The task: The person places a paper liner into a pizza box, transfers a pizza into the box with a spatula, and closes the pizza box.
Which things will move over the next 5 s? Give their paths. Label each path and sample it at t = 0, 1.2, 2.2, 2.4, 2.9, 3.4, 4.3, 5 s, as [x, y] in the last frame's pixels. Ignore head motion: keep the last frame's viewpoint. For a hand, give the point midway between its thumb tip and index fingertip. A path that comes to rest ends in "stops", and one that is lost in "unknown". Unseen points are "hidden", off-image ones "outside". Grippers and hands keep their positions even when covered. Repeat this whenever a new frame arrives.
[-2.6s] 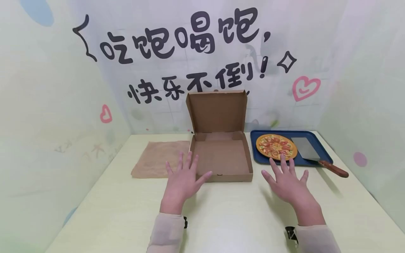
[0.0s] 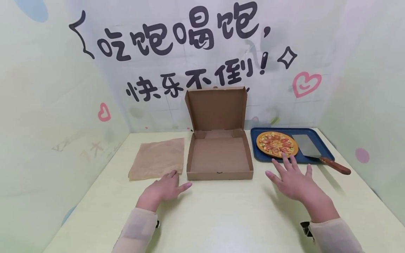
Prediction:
brown paper liner: [158, 157] [166, 149] [198, 150] [204, 151] [213, 152] [216, 153] [218, 153] [219, 152]
left hand: [179, 177] [170, 150] [207, 154] [218, 155] [226, 158] [228, 160] [235, 162] [231, 163]

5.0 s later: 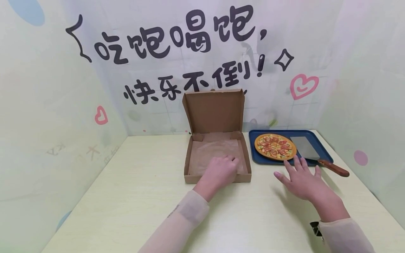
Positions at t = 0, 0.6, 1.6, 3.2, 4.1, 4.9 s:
metal spatula with wooden handle: [315, 157] [315, 157] [314, 158] [312, 157] [302, 160] [306, 173]
left hand: [229, 165] [206, 164] [191, 165] [194, 176] stops
right hand: [274, 167] [284, 163] [317, 163] [313, 162] [306, 162] [310, 175]

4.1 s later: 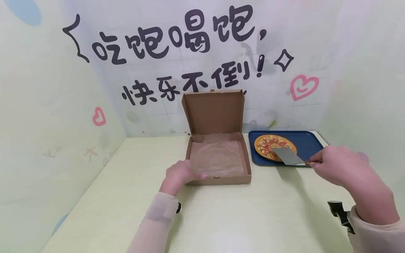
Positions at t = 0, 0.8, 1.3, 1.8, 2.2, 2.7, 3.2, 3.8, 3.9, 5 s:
metal spatula with wooden handle: [302, 162] [306, 175] [295, 171] [286, 166] [280, 163] [279, 158] [279, 157] [283, 157] [284, 157] [290, 157]
right hand: [306, 164] [310, 177] [298, 178] unknown

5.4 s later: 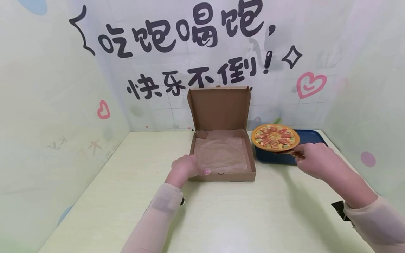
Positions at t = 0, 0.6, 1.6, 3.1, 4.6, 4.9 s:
round pizza: [275, 138] [252, 138] [222, 145] [220, 149] [218, 153] [218, 153]
metal spatula with wooden handle: [294, 153] [274, 153] [241, 153] [237, 154] [256, 146] [252, 149]
right hand: [288, 156] [268, 157] [237, 160] [236, 159] [262, 155] [258, 156]

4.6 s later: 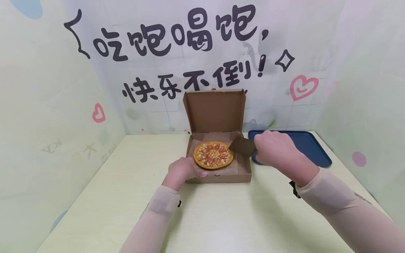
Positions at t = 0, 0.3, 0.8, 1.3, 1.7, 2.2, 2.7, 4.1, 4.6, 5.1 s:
metal spatula with wooden handle: [251, 148] [247, 151] [249, 149] [256, 150] [261, 149] [272, 145] [281, 143] hidden hidden [306, 150]
right hand: [257, 156] [253, 157] [259, 156] [262, 156] [265, 157] [281, 156] [290, 152] unknown

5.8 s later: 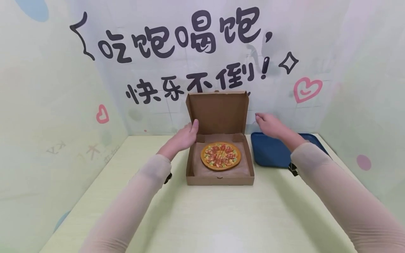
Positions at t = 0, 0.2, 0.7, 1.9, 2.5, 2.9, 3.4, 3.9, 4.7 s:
cardboard pizza box: [219, 141] [219, 141] [219, 141] [220, 143] [220, 150] [220, 157] stops
left hand: [188, 121] [186, 106] [173, 91] [178, 103] [180, 121] [183, 137] [189, 162] [189, 170] [197, 165]
right hand: [249, 115] [249, 104] [249, 93] [248, 100] [248, 123] [246, 138] [244, 153] [243, 165] [239, 163]

